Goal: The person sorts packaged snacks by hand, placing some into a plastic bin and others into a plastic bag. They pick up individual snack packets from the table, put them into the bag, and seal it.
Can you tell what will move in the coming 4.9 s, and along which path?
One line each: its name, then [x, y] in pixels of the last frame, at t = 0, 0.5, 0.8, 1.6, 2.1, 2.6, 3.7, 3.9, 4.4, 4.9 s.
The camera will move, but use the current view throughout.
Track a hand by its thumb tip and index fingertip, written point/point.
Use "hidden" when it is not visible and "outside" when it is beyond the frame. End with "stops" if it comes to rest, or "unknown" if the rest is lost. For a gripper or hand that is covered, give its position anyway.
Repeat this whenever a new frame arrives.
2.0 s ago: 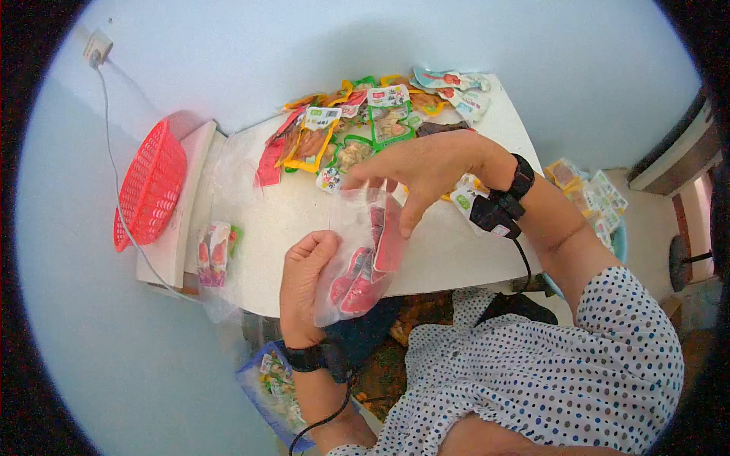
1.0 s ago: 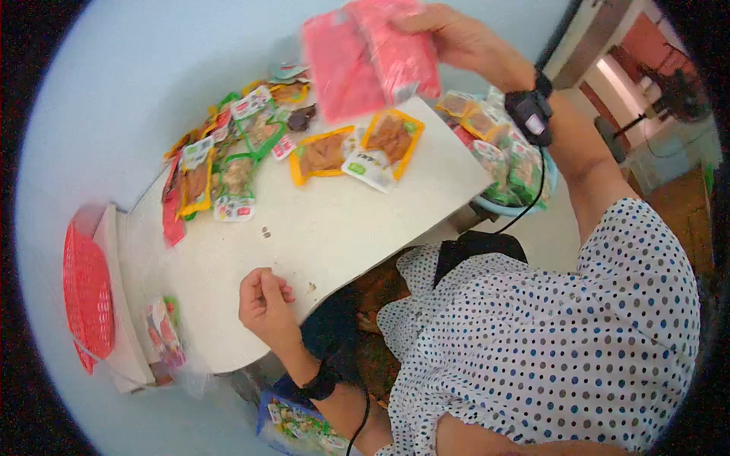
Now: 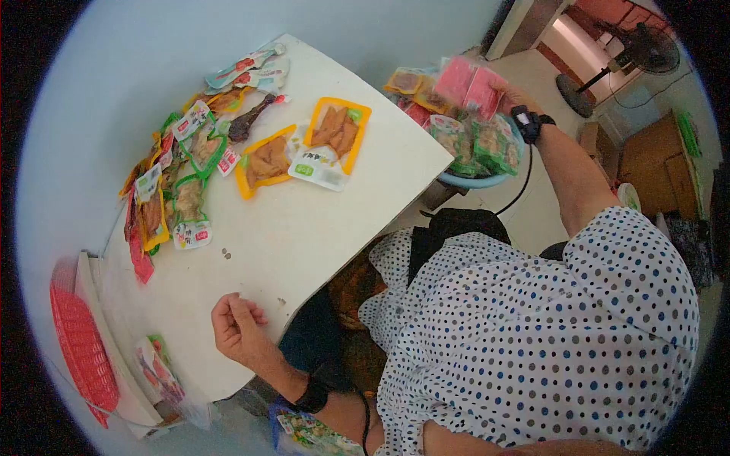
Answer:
clear bag of red snack packets: [469, 87] [463, 97] [462, 97] hidden hidden hidden [506, 122] stops
yellow-edged snack packet: [330, 142] [330, 142] [330, 142] [315, 146] [230, 205] [180, 205] [179, 232] stops
yellow-edged snack packet: [269, 161] [269, 161] [269, 161] [269, 161] [204, 182] hidden hidden hidden hidden hidden
clear zip bag with red seal line: [129, 291] [129, 291] [129, 291] [129, 291] [129, 291] [129, 291] [129, 291] [124, 288] [89, 263] [113, 233]
left hand: [233, 297]/[237, 295] [233, 301]/[237, 298] [233, 300]/[238, 297] [233, 295]/[238, 293] [232, 294]/[239, 292] [232, 298]/[237, 295] [155, 310]/[147, 311] [153, 297]/[150, 303] [86, 325]/[81, 303] [109, 317]/[94, 284]
right hand: [491, 78]/[483, 78] [474, 98]/[474, 92] [472, 97]/[475, 92] [345, 170]/[309, 140] [252, 215]/[241, 186] [197, 226]/[206, 194] [46, 203]/[56, 204] [34, 217]/[49, 216] [60, 214]/[72, 209] [97, 230]/[108, 211]

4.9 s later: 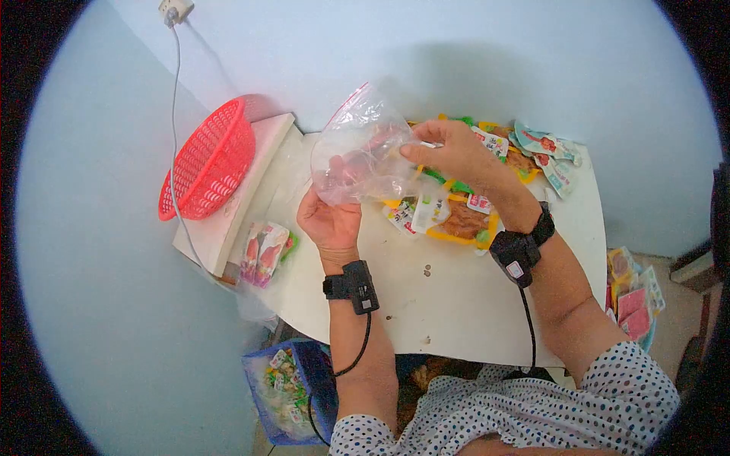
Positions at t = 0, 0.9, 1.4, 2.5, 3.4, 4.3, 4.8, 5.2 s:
clear zip bag with red seal line: [365, 148] [398, 207] [378, 179] [379, 187] [405, 163] [285, 321] [327, 277] [326, 265]
left hand: [310, 190]/[321, 158] [328, 182]/[338, 182] [305, 182]/[316, 179] [304, 184]/[312, 180] [342, 188]/[352, 185] [265, 375]/[262, 384] [384, 284]/[374, 295] [396, 266]/[387, 277]
right hand: [403, 148]/[409, 145] [431, 169]/[434, 157] [424, 110]/[427, 112] [413, 131]/[423, 133] [469, 77]/[457, 94] [365, 194]/[371, 212] [359, 262]/[375, 272] [366, 243]/[382, 246]

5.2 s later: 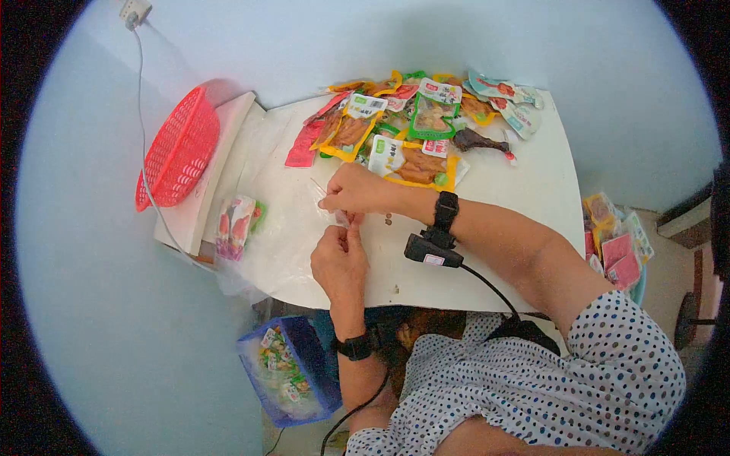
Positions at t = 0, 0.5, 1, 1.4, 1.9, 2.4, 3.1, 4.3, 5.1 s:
yellow-edged snack packet: [413, 165] [413, 165] [413, 165] [413, 165] [413, 165] [413, 165] [407, 162] [378, 205] [372, 203]
clear zip bag with red seal line: [287, 234] [294, 238] [288, 245] [286, 245] [281, 249] [298, 241] [298, 245] [309, 233] [296, 247]
left hand: [354, 226]/[347, 239] [342, 228]/[344, 239] [344, 225]/[334, 237] [341, 229]/[338, 237] [275, 245]/[267, 240] [307, 243]/[299, 239] [331, 235]/[327, 231] [335, 237]/[330, 235] [329, 237]/[325, 236]
right hand: [323, 206]/[341, 208] [316, 209]/[337, 214] [319, 214]/[330, 216] [318, 215]/[332, 216] [332, 228]/[343, 215] [320, 206]/[319, 196] [408, 165]/[409, 142] [407, 210]/[393, 175] [387, 183]/[395, 179]

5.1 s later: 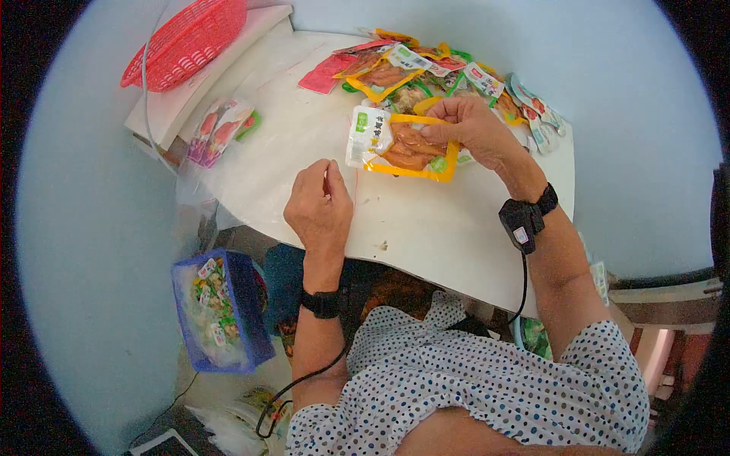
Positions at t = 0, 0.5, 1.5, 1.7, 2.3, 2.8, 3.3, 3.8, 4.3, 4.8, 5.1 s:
yellow-edged snack packet: [403, 142] [399, 160] [435, 136] [471, 145] [409, 174] [406, 185] [410, 205] [415, 204] [413, 186] [412, 158] [399, 160]
left hand: [333, 166]/[328, 163] [330, 166]/[325, 164] [331, 169]/[328, 168] [332, 168]/[329, 168] [335, 170]/[331, 169] [335, 169]/[331, 168] [334, 170]/[330, 168] [334, 170]/[331, 168] [333, 169]/[330, 168] [347, 169]/[345, 166] [369, 163]/[364, 159]
right hand: [420, 131]/[426, 132] [416, 144]/[418, 141] [447, 115]/[445, 113] [475, 115]/[466, 111] [448, 171]/[446, 169] [402, 186]/[402, 170] [416, 193]/[426, 157] [416, 192]/[436, 170] [431, 174]/[438, 154] [422, 130]/[424, 131] [419, 137]/[417, 138]

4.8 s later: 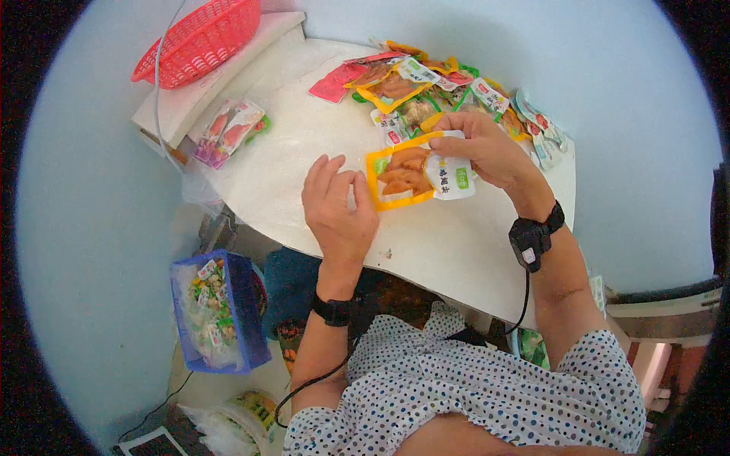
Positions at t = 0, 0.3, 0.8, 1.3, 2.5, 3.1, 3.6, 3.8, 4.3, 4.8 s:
yellow-edged snack packet: [420, 171] [408, 173] [344, 191] [338, 190] [338, 192] [328, 190] stops
yellow-edged snack packet: [437, 123] [437, 123] [437, 123] [437, 123] [437, 123] [452, 140] [468, 134] [459, 131] [474, 128] [468, 138]
clear zip bag with red seal line: [299, 165] [310, 168] [329, 174] [344, 166] [371, 169] [359, 173] stops
left hand: [356, 178]/[354, 176] [377, 174]/[373, 170] [390, 181]/[390, 173] [396, 184]/[397, 170] [393, 181]/[395, 173] stops
right hand: [430, 144]/[431, 145] [427, 150]/[425, 152] [392, 180]/[375, 168] [384, 186]/[385, 171] [382, 205]/[376, 199] [469, 174]/[470, 163] [485, 122]/[487, 119] [492, 107]/[493, 105] [490, 113]/[493, 89] [488, 128]/[489, 112]

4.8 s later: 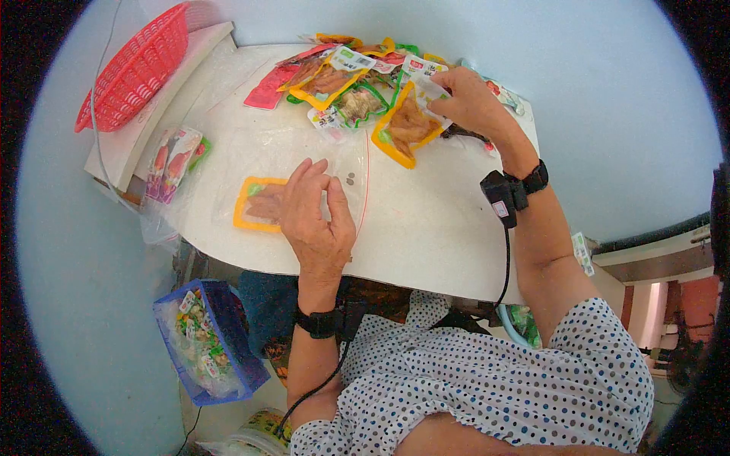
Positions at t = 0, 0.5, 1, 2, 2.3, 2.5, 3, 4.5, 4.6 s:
yellow-edged snack packet: [268, 204] [268, 204] [262, 208] [257, 210] [257, 210] [256, 210] [252, 210] [264, 202] [267, 200]
yellow-edged snack packet: [413, 117] [427, 113] [363, 154] [294, 164] [296, 163] [290, 165] stops
clear zip bag with red seal line: [295, 181] [295, 182] [280, 187] [277, 186] [278, 185] [275, 186] [275, 185] [290, 182] [297, 180]
left hand: [331, 182]/[329, 173] [331, 182]/[330, 173] [331, 182]/[326, 177] [343, 185]/[337, 179] [344, 185]/[339, 178] [341, 184]/[335, 174] [335, 185]/[329, 170] [346, 184]/[341, 175] [347, 186]/[344, 173]
right hand: [432, 103]/[432, 87] [439, 88]/[428, 85] [381, 143]/[362, 138] [331, 184]/[321, 177] [338, 177]/[337, 170] [343, 182]/[343, 171] [354, 204]/[343, 195] [342, 223]/[326, 205] [343, 225]/[332, 209]

